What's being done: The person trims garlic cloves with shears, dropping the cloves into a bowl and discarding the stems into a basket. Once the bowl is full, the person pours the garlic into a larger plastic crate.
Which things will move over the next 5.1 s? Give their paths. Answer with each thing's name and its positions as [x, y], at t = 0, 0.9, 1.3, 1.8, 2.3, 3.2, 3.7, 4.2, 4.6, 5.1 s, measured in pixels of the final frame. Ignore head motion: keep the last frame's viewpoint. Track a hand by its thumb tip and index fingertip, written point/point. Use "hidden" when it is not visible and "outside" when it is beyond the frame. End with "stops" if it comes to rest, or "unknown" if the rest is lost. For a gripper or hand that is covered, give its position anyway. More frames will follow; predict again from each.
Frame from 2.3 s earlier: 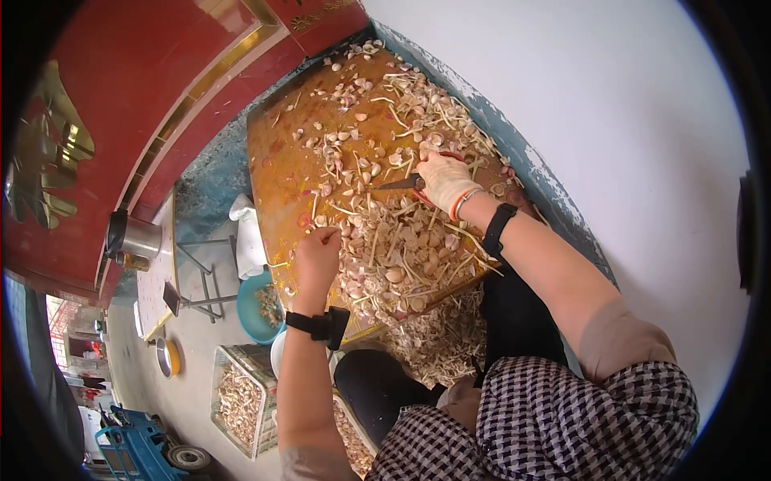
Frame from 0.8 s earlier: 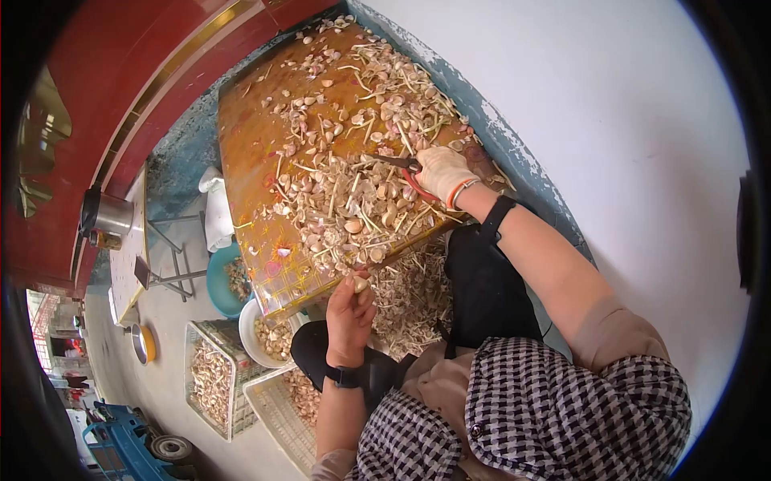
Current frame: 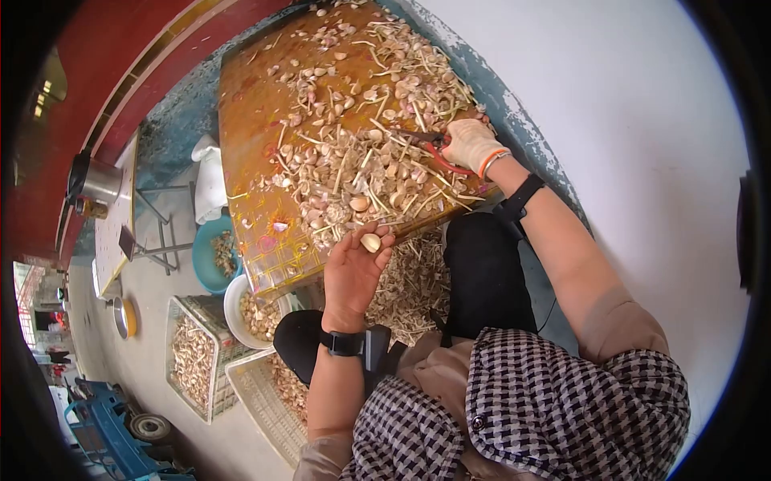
red-handled shears: [435, 139] [404, 184] [432, 185] [449, 179] [453, 179] [425, 227] [398, 253] [405, 302] [404, 297] [374, 201]
clump of dry garlic husks: hidden hidden hidden hidden [288, 161] [394, 292] hidden hidden hidden hidden
garlic clove: hidden hidden hidden hidden hidden [414, 256] [376, 286] [347, 294] [351, 289] [339, 286]
left hand: [346, 237]/[374, 228] [219, 303]/[222, 298] [371, 188]/[317, 158] [326, 127]/[326, 124] [276, 134]/[288, 134] [390, 297]/[388, 279] [372, 288]/[378, 275] [342, 298]/[346, 289] [340, 291]/[345, 279] [329, 280]/[334, 271]
right hand: [446, 149]/[457, 143] [400, 204]/[403, 197] [423, 204]/[427, 196] [438, 195]/[444, 194] [437, 191]/[442, 191] [426, 255]/[424, 258] [406, 282]/[409, 278] [402, 319]/[425, 296] [395, 315]/[414, 324] [371, 216]/[384, 206]

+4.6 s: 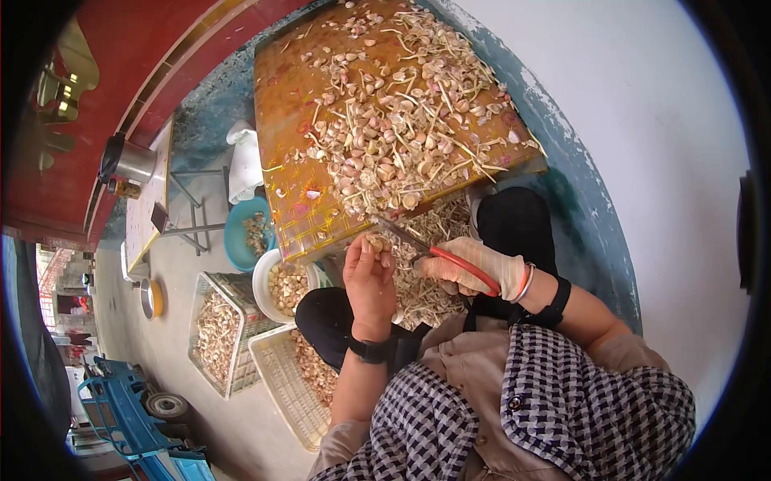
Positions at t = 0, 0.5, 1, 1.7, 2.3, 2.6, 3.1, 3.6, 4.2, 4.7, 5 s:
red-handled shears: [428, 249] [401, 165] [377, 159] [366, 171] [388, 174] [417, 216] [422, 243] [422, 263] [450, 235] [443, 116] [467, 109]
garlic clove: [377, 243] [366, 245] [366, 214] [361, 225] hidden hidden hidden hidden hidden hidden hidden
garlic clove: hidden hidden hidden hidden [383, 200] [360, 216] [360, 238] [364, 252] hidden hidden hidden
left hand: [366, 244]/[371, 234] [357, 240]/[362, 230] [352, 194]/[370, 195] [336, 217]/[364, 207] [368, 204]/[383, 197] [359, 221]/[364, 207] [358, 241]/[358, 231] [354, 253]/[357, 244] [291, 343]/[290, 340] [366, 216]/[365, 210] [423, 165]/[424, 161]
right hand: [417, 263]/[436, 279] [399, 178]/[411, 171] [378, 172]/[384, 162] [378, 177]/[381, 163] [388, 194]/[395, 177] [415, 241]/[437, 201] [415, 269]/[442, 235] [416, 285]/[441, 293] [455, 241]/[466, 228] [445, 132]/[457, 127] [460, 124]/[472, 125]

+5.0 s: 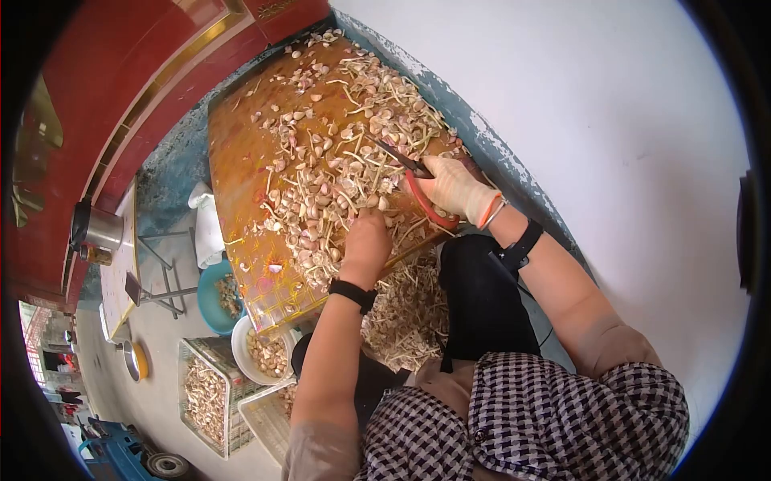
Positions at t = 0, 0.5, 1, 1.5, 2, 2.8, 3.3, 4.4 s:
red-handled shears: [416, 170] [399, 208] [389, 205] [375, 181] [412, 230] [381, 212] [384, 192] [363, 306]
small handful of garlic cloves: hidden [349, 212] hidden hidden hidden [387, 299] [368, 269] [355, 317]
left hand: [378, 230]/[380, 224] [341, 201]/[351, 207] [300, 268]/[301, 280] [368, 229]/[374, 236] [388, 257]/[393, 273] [384, 266]/[382, 253] [359, 246]/[371, 239] [357, 322]/[357, 317]
right hand: [410, 189]/[423, 184] [408, 219]/[415, 193] [394, 210]/[397, 194] [378, 194]/[389, 186] [399, 257]/[400, 260] [390, 220]/[392, 207] [386, 199]/[396, 191] [366, 323]/[368, 303]

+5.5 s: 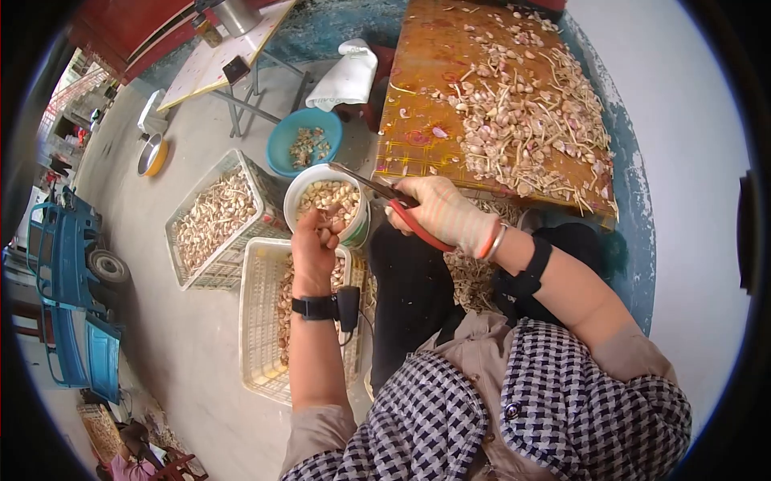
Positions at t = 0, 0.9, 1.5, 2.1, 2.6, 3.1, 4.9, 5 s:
red-handled shears: [398, 198] [557, 166] [579, 183] [575, 189] [556, 200] [562, 199] [557, 232] [567, 230]
pinkish garlic clove: hidden hidden hidden [478, 125] [496, 157] [496, 172] [376, 231] [342, 264]
left hand: [312, 208]/[324, 208] [397, 174]/[396, 170] [483, 142]/[473, 135] [482, 133]/[479, 126] [502, 155]/[503, 156] [504, 172]/[506, 180] [395, 233]/[389, 232] [349, 253]/[341, 245]
right hand: [389, 213]/[389, 206] [543, 177]/[537, 180] [574, 191]/[568, 195] [570, 193]/[565, 210] [551, 210]/[554, 216] [557, 212]/[564, 204] [551, 245]/[549, 248] [561, 233]/[555, 239]

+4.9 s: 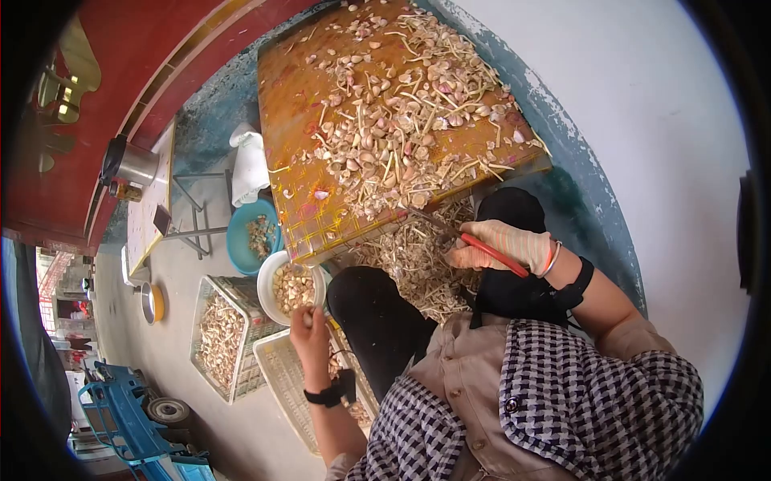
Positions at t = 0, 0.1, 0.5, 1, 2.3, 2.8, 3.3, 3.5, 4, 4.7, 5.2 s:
red-handled shears: [459, 236] [471, 226] [417, 143] [385, 163] [423, 176] [458, 164] [412, 149] [404, 158] [428, 202] [452, 234] [457, 216]
pinkish garlic clove: [307, 317] [310, 344] hidden hidden hidden hidden hidden hidden hidden hidden hidden
garlic clove: hidden hidden hidden hidden hidden [364, 149] [372, 161] [385, 180] [391, 222] [386, 243] [392, 268]
left hand: [322, 311]/[319, 311] [310, 333]/[302, 329] [381, 190]/[378, 185] [355, 191]/[354, 188] [351, 194]/[354, 195] [369, 158]/[357, 154] [370, 155]/[366, 159] [386, 176]/[386, 179] [401, 223]/[397, 217] [400, 248]/[393, 245] [404, 274]/[397, 273]
right hand: [453, 259]/[462, 254] [460, 238]/[466, 240] [422, 164]/[432, 156] [398, 171]/[405, 163] [413, 190]/[421, 207] [448, 176]/[457, 183] [407, 165]/[412, 164] [393, 179]/[395, 179] [417, 224]/[427, 211] [447, 250]/[462, 230] [447, 232]/[464, 257]

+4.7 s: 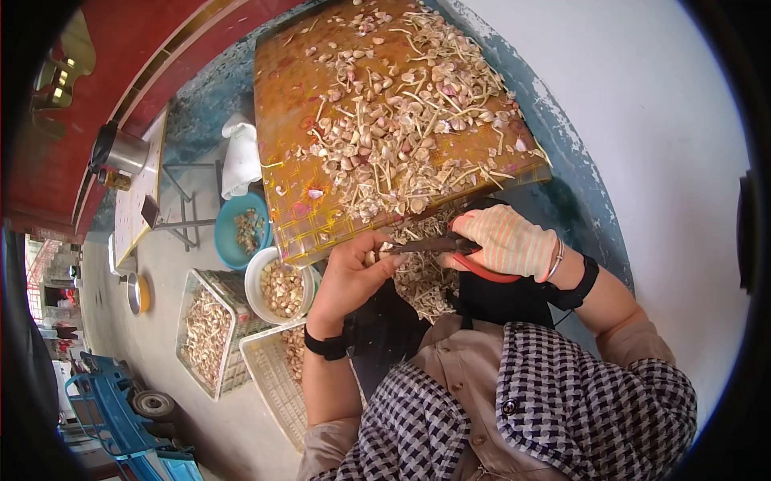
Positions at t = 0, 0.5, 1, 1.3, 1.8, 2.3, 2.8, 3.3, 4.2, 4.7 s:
red-handled shears: [453, 244] [461, 227] [454, 221] [427, 159] [449, 160] [431, 187] [439, 181] [457, 169] [349, 143] [368, 212]
garlic clove: [385, 251] [390, 277] hidden hidden hidden hidden hidden hidden hidden hidden
garlic clove: hidden hidden hidden hidden [353, 160] [376, 189] [383, 196] hidden hidden hidden
left hand: [400, 257]/[393, 253] [403, 284]/[395, 282] [297, 348]/[290, 346] [331, 190]/[328, 190] [346, 162]/[342, 164] [380, 199]/[373, 168] [387, 204]/[381, 180] [365, 150]/[352, 155] [342, 188]/[339, 194] [354, 185]/[370, 183]
right hand: [447, 261]/[464, 240] [451, 244]/[466, 269] [446, 242]/[446, 246] [418, 177]/[427, 183] [437, 174]/[446, 179] [433, 203]/[450, 182] [427, 198]/[446, 214] [450, 183]/[472, 185] [358, 143]/[362, 137] [384, 201]/[377, 192]

